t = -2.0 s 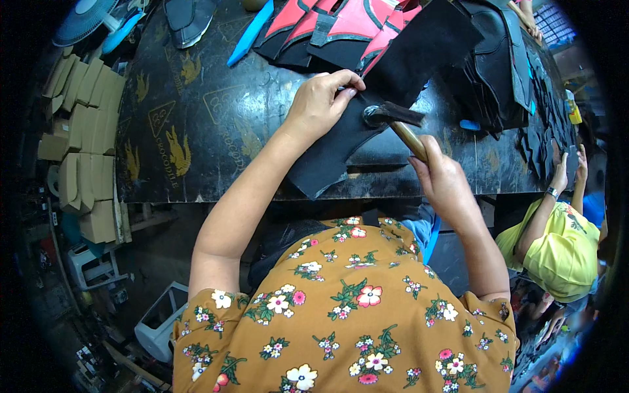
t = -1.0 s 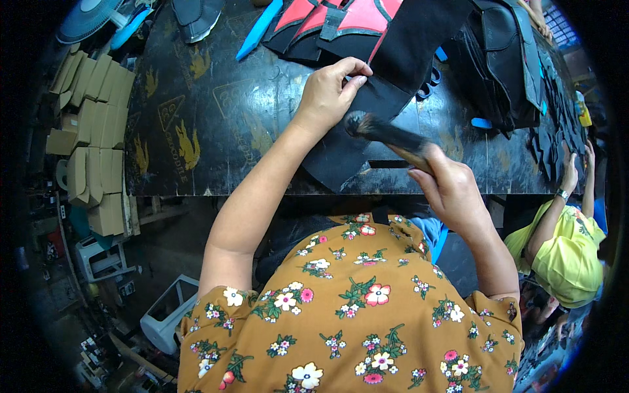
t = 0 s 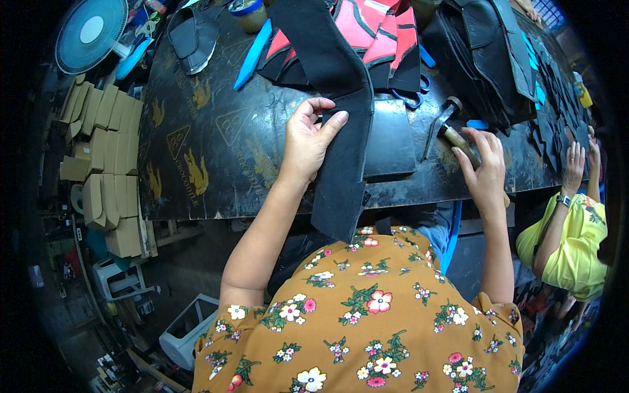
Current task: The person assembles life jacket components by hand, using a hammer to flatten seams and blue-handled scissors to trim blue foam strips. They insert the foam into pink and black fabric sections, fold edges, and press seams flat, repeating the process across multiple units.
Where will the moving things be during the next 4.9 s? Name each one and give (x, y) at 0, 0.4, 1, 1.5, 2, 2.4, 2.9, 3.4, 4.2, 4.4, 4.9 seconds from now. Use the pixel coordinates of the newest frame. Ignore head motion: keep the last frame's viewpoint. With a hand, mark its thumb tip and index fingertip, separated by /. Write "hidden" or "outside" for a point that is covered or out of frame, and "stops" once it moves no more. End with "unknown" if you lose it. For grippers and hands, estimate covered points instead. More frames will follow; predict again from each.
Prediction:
wooden-handled hammer: (458, 141) (462, 147) (460, 143) (448, 137) (394, 142) (391, 137) (410, 112) (397, 135) (416, 117) (416, 110) (407, 138)
black shoe upper with folded lining: (347, 103) (353, 112) (351, 117) (341, 144) (330, 150) (323, 158) (317, 166) (310, 170) (305, 179) (307, 179) (334, 151)
left hand: (345, 116)/(332, 103) (349, 121)/(324, 95) (356, 132)/(357, 101) (332, 146)/(350, 97) (330, 134)/(339, 109) (325, 143)/(338, 121) (329, 138)/(338, 120) (319, 148)/(331, 132) (312, 158)/(326, 140) (311, 157)/(326, 141) (336, 115)/(350, 96)
right hand: (462, 147)/(470, 131) (375, 129)/(371, 118) (469, 156)/(477, 136) (435, 164)/(444, 139) (410, 164)/(411, 147) (410, 162)/(412, 142) (420, 140)/(424, 114) (414, 157)/(415, 136) (430, 139)/(436, 123) (430, 134)/(436, 122) (421, 157)/(425, 137)

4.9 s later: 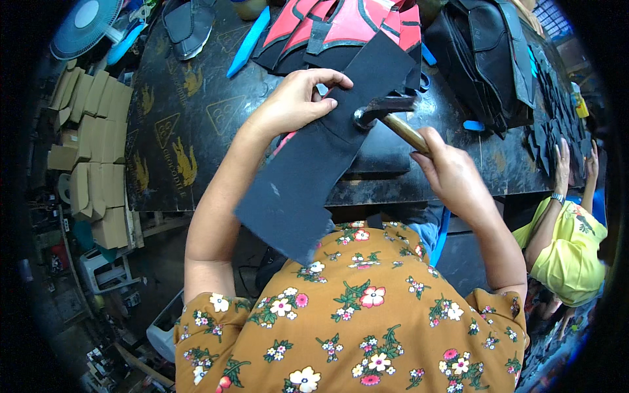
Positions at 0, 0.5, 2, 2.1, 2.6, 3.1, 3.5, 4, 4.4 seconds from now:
wooden-handled hammer: (405, 133) (402, 135) (402, 151) (425, 150) (469, 123) (414, 136) (420, 143) (494, 101) (395, 139)
black shoe upper with folded lining: (327, 142) (334, 141) (346, 103) (339, 101) (119, 163) (309, 181) (308, 185) (274, 87) (289, 118)
left hand: (330, 106)/(346, 87) (324, 137)/(340, 95) (315, 142)/(331, 132) (316, 141)/(330, 132) (94, 131)/(117, 58) (320, 148)/(322, 138) (324, 149)/(325, 140) (238, 59)/(216, 54) (242, 89)/(219, 93)
right hand: (417, 153)/(422, 133) (420, 162)/(422, 136) (413, 174)/(417, 155) (412, 175)/(419, 157) (465, 150)/(465, 140) (422, 158)/(429, 144) (423, 165)/(427, 147) (486, 140)/(478, 128) (411, 164)/(416, 147)

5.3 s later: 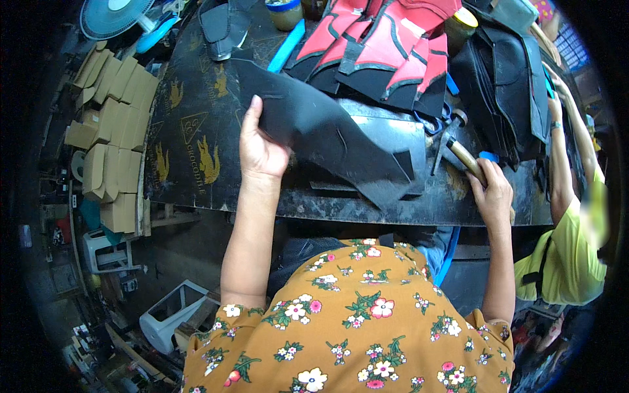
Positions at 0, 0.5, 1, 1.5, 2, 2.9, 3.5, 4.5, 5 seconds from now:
black shoe upper with folded lining: (314, 126) (345, 139) (546, 50) (530, 84) stops
pink and black shoe upper: (393, 37) (393, 37) (393, 37) (393, 37) (448, 0) (376, 75) (418, 75) (361, 153) (365, 156)
wide tapered blue foam strip: (287, 46) (287, 46) (287, 46) (287, 46) (287, 46) (287, 46) (287, 46) (387, 107) (361, 131)
left hand: (254, 97)/(268, 89) (303, 102)/(306, 94) (284, 112)/(276, 100) (336, 55)/(333, 44) (396, 56)/(394, 38) (359, 98)/(377, 86) (363, 94)/(373, 72) (294, 88)/(310, 90) (328, 127)/(334, 114)
right hand: (471, 174)/(478, 164) (372, 161)/(371, 142) (560, 46)/(558, 45) (539, 53)/(543, 54) (512, 76)/(513, 62) (422, 118)/(420, 86) (481, 86)/(466, 74) (401, 121)/(375, 78) (401, 156)/(392, 129)

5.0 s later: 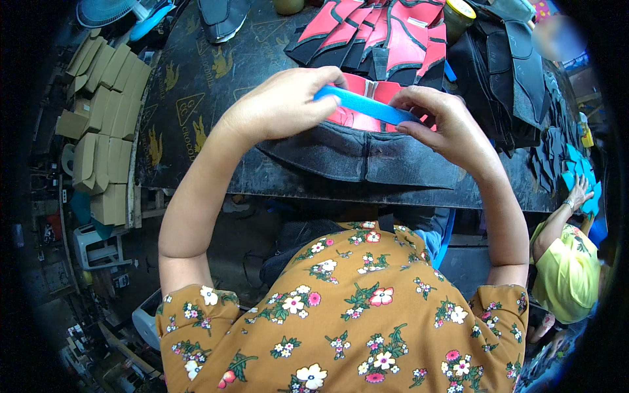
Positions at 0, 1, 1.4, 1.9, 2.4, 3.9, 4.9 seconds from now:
wide tapered blue foam strip: (366, 106) (369, 123) (368, 124) (376, 125) (384, 122) (387, 112) (387, 112)
blue foam strip: (449, 71) (449, 71) (449, 71) (449, 71) hidden (356, 54) (388, 56)
blue-handled scissors: (442, 97) (442, 97) (442, 97) (442, 97) hidden hidden (489, 136)
left hand: (330, 102)/(336, 91) (337, 123)/(344, 108) (341, 127)/(345, 116) (353, 141)/(354, 133) (352, 145)/(359, 132) (375, 61)/(374, 51) (406, 77)/(381, 31)
right hand: (403, 134)/(394, 106) (403, 127)/(389, 116) (393, 131)/(389, 120) (388, 135)/(380, 129) (448, 71)/(443, 62) (432, 93)/(435, 83) (474, 168)/(484, 162)

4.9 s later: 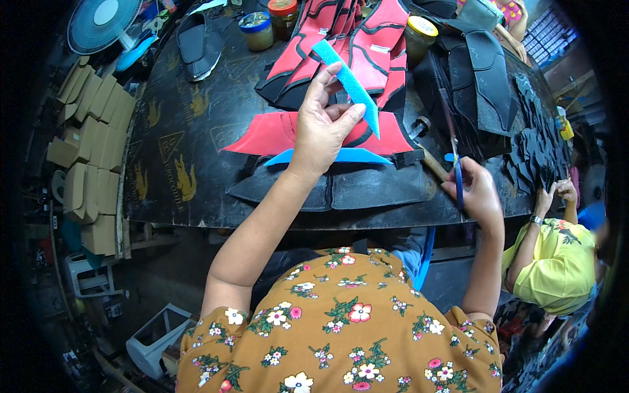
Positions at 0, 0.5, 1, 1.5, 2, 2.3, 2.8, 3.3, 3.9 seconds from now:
blue foam strip: (354, 85) (377, 90) (384, 98) (393, 104) (396, 101) (409, 118) (416, 126) (414, 117) (414, 121)
blue-handled scissors: (455, 152) (419, 166) (419, 168) (423, 168) (422, 162) (428, 157) (431, 147) (436, 122) (430, 124)
narrow blue foam offcut: hidden hidden hidden (411, 121) (415, 124) (427, 131) (435, 117) (421, 57) (419, 55)
left hand: (364, 108)/(339, 65) (391, 118)/(366, 68) (396, 131)/(369, 71) (396, 106)/(370, 58) (397, 102)/(374, 51) (407, 114)/(391, 66) (414, 125)/(402, 74) (413, 112)/(409, 71) (411, 117)/(407, 75)
right hand: (443, 185)/(453, 178) (410, 207)/(419, 179) (406, 196)/(420, 189) (409, 190)/(429, 190) (413, 181)/(420, 179) (413, 166)/(410, 161) (418, 153)/(417, 162) (430, 129)/(427, 144) (421, 135)/(420, 147)

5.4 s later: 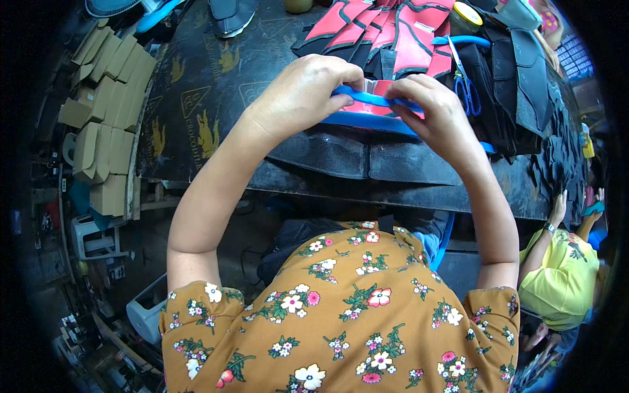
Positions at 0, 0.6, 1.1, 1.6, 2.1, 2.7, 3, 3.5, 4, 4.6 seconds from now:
pink and black shoe upper: (371, 133) (370, 131) (367, 127) (367, 131) (370, 128) (367, 134) (367, 134) (368, 134) (366, 132) (365, 112)
blue foam strip: (372, 99) (372, 114) (368, 112) (368, 116) (370, 106) (366, 123) (367, 122) (367, 120) (366, 121) hidden
left hand: (351, 104)/(357, 87) (353, 128)/(358, 107) (352, 137)/(363, 109) (349, 129)/(362, 109) (351, 113)/(357, 97) (346, 128)/(351, 124) (346, 128)/(354, 121) (347, 164)/(353, 125) (345, 148)/(349, 128) (348, 118)/(349, 103)
right hand: (398, 108)/(392, 91) (388, 129)/(386, 116) (379, 148)/(374, 118) (386, 134)/(377, 118) (397, 119)/(388, 104) (389, 137)/(385, 133) (389, 138)/(385, 128) (384, 169)/(384, 127) (381, 172)/(384, 129) (389, 127)/(386, 109)

